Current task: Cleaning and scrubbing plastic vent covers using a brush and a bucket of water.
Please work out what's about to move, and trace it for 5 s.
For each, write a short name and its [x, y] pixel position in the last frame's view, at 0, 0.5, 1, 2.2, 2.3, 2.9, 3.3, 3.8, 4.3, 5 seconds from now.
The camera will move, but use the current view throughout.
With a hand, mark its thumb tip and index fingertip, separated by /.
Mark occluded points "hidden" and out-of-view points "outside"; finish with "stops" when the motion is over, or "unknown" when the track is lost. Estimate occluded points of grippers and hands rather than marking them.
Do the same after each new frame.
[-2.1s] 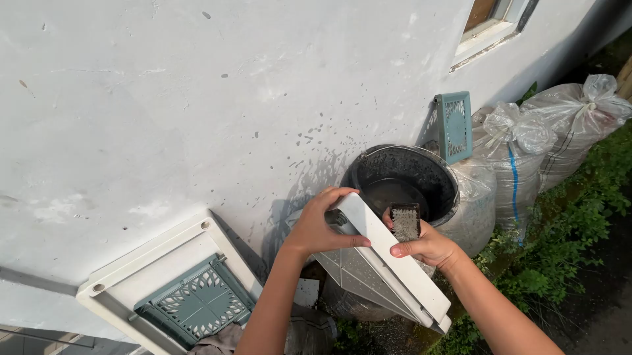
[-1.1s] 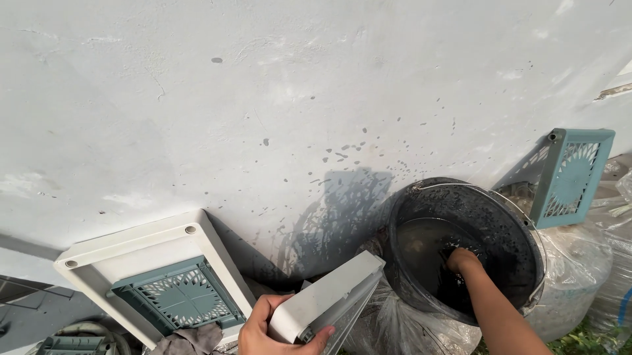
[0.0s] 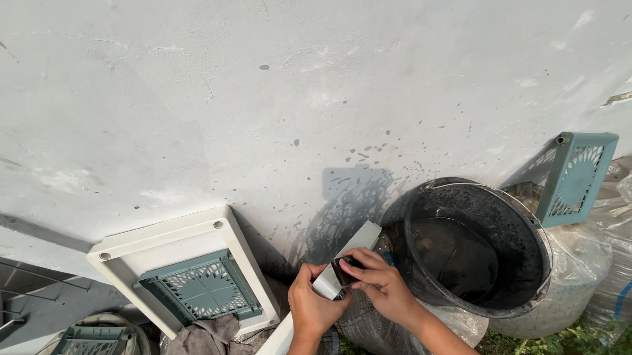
dark scrub brush with pale bristles: [348, 268] [315, 285] [321, 266] [296, 301] [273, 311] outside [413, 321] outside [503, 349] outside
white square plastic cover with X-shaped ribs: [341, 271] [329, 276] [320, 299] [297, 287] [301, 283] [290, 289] [319, 321] outside outside outside
left hand: [348, 288]/[322, 271] [331, 298]/[305, 285] [314, 321]/[290, 303] [250, 267]/[244, 273] [251, 264]/[245, 270] [264, 283]/[248, 284] [279, 354]/[261, 337] outside/[273, 340] outside/[338, 319] [620, 284]/[626, 260]
right hand: [358, 279]/[341, 261] [328, 293]/[311, 272] [335, 275]/[319, 253] [290, 319]/[293, 296] [267, 326]/[266, 305] outside/[329, 340] [374, 333]/[406, 294] outside/[340, 342] outside/[487, 307] outside

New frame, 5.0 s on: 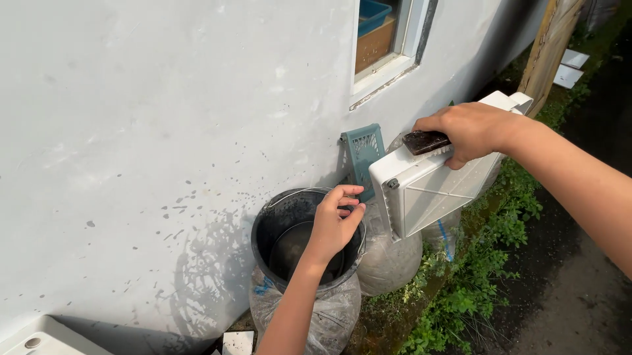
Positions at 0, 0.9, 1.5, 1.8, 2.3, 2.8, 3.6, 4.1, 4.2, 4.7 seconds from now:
dark scrub brush with pale bristles: [427, 143] [382, 120] [378, 159] [337, 169] [202, 312] outside outside [308, 242] [331, 219] [344, 229]
white square plastic cover with X-shaped ribs: [444, 173] [383, 150] [370, 143] stops
teal plastic vent cover with sunburst cutouts: outside outside outside outside outside outside outside outside [242, 349] [249, 301]
left hand: [363, 206]/[359, 190] [358, 157]/[339, 139] [340, 156]/[311, 147] [315, 195]/[294, 180] outside outside outside outside outside [226, 334]/[217, 328]
right hand: [457, 169]/[413, 132] [388, 132]/[381, 109] [372, 171]/[376, 150] [325, 181]/[330, 171] [195, 340]/[192, 321] outside outside [290, 252]/[293, 247] [325, 209]/[322, 215] [337, 228]/[342, 228]

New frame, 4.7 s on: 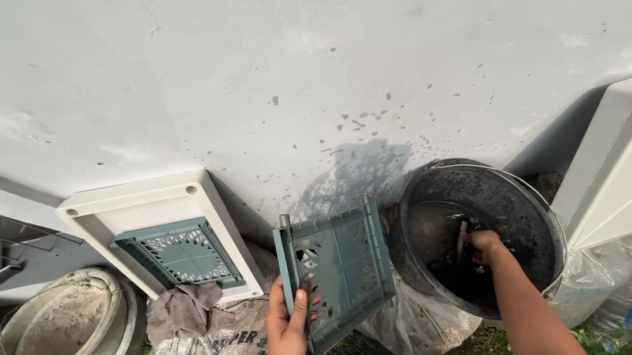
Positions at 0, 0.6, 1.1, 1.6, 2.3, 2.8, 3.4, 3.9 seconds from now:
dark scrub brush with pale bristles: [465, 240] [353, 280] [353, 288] [350, 292] [447, 242] [424, 210] [328, 241] [323, 259]
teal plastic vent cover with sunburst cutouts: [336, 271] [338, 250] [335, 249] [336, 253] [349, 259] [339, 276] [343, 286] [343, 303]
left hand: [300, 289]/[295, 273] [305, 261]/[303, 245] [296, 257]/[302, 245] [293, 260]/[302, 252] [322, 322]/[326, 276] [309, 290]/[295, 264] [309, 288]/[295, 261] [307, 292]/[299, 261]
right hand: [458, 233]/[463, 236] [361, 293]/[340, 268] [361, 297]/[340, 280] [359, 303]/[333, 280] [442, 237]/[451, 227] [434, 210]/[425, 198] [326, 260]/[327, 229] [326, 271]/[327, 241]

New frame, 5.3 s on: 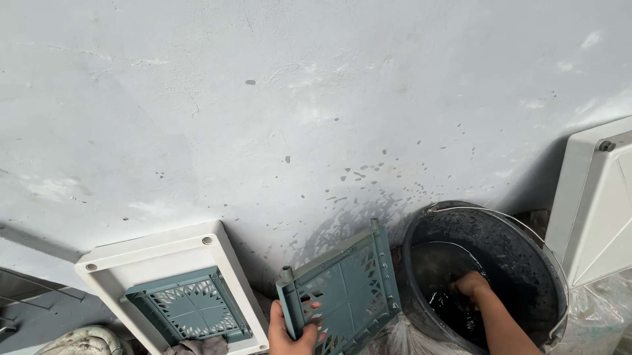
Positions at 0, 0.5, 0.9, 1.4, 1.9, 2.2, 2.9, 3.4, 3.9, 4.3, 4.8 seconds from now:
dark scrub brush with pale bristles: [457, 292] [351, 248] [350, 246] [312, 288] [362, 246] [396, 248] [441, 243] [455, 256] [423, 234] [366, 243] [311, 276]
teal plastic vent cover with sunburst cutouts: [343, 293] [345, 295] [335, 309] [329, 312] [312, 308] [316, 288] [356, 294] [322, 295] [344, 267] [348, 303] [339, 310]
left hand: [309, 324]/[301, 304] [331, 308]/[312, 294] [313, 328]/[293, 308] [310, 328]/[289, 309] [287, 342]/[267, 331] [283, 345]/[258, 337] [298, 354]/[280, 305] [275, 306]/[270, 300] [333, 299]/[325, 298] [318, 282]/[316, 278] [286, 272]/[303, 275]
right hand: [452, 279]/[458, 274] [349, 262]/[345, 236] [343, 259]/[341, 237] [312, 294]/[313, 270] [358, 248]/[373, 223] [391, 237]/[390, 231] [424, 246]/[423, 236] [448, 242]/[445, 255] [425, 223]/[412, 216] [361, 253]/[360, 231] [313, 286]/[296, 271]

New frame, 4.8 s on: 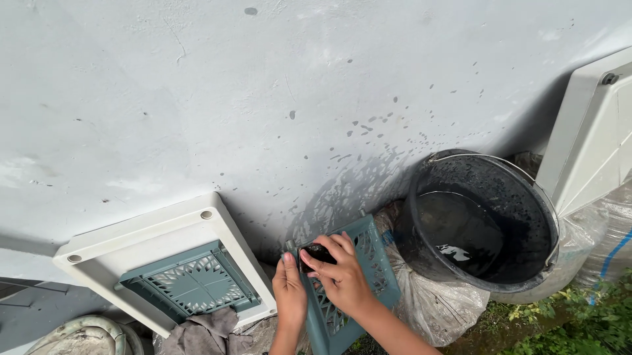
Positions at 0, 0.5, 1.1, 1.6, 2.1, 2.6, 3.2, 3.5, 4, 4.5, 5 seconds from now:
dark scrub brush with pale bristles: [316, 257] [312, 303] [362, 239] [386, 282] [389, 273] [381, 206] [353, 232] [358, 220] [329, 242] [388, 240] [416, 225]
teal plastic vent cover with sunburst cutouts: [348, 288] [327, 274] [326, 286] [336, 273] [346, 275] [337, 292] [311, 284] [318, 256] [313, 252] [322, 251] [357, 242]
left hand: [287, 256]/[304, 257] [260, 250]/[284, 251] [277, 255]/[291, 257] [288, 254]/[298, 258] [300, 259]/[310, 261] [282, 270]/[296, 272] [272, 261]/[283, 263] [300, 273]/[284, 278] [296, 287]/[282, 283] [318, 295]/[306, 289] [364, 243]/[341, 191]
right hand: [318, 268]/[301, 254] [319, 312]/[294, 301] [346, 241]/[355, 222] [379, 283]/[385, 266] [383, 275]/[391, 261] [374, 212]/[384, 191] [342, 238]/[352, 215] [359, 232]/[360, 207] [323, 256]/[312, 230] [384, 218]/[376, 226] [397, 248]/[402, 214]

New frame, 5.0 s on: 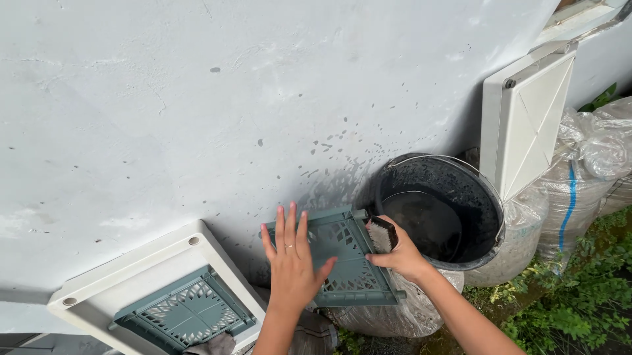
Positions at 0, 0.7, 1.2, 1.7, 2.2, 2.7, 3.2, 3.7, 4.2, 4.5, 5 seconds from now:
dark scrub brush with pale bristles: [381, 234] [430, 237] [316, 244] [327, 237] [313, 258] [323, 248] [329, 256] [343, 237] [356, 224] [384, 204] [403, 187]
teal plastic vent cover with sunburst cutouts: [331, 258] [329, 264] [341, 272] [332, 293] [337, 309] [326, 311] [321, 316] [296, 308] [283, 274] [331, 226] [330, 219]
left hand: [333, 259]/[303, 214] [308, 267]/[298, 270] [292, 252]/[279, 251] [271, 272]/[273, 269] [273, 268]/[284, 270] [260, 270]/[272, 275] [250, 263]/[264, 272] [262, 243]/[260, 246] [325, 246]/[324, 232] [313, 270]/[271, 205] [311, 263]/[296, 248]
right hand: [368, 259]/[368, 225] [415, 218]/[414, 226] [322, 256]/[307, 236] [331, 248]/[312, 244] [317, 266]/[301, 261] [329, 256]/[310, 252] [342, 264]/[316, 267] [336, 235]/[335, 216] [337, 249]/[336, 217] [363, 220]/[367, 195] [385, 189]/[386, 182]

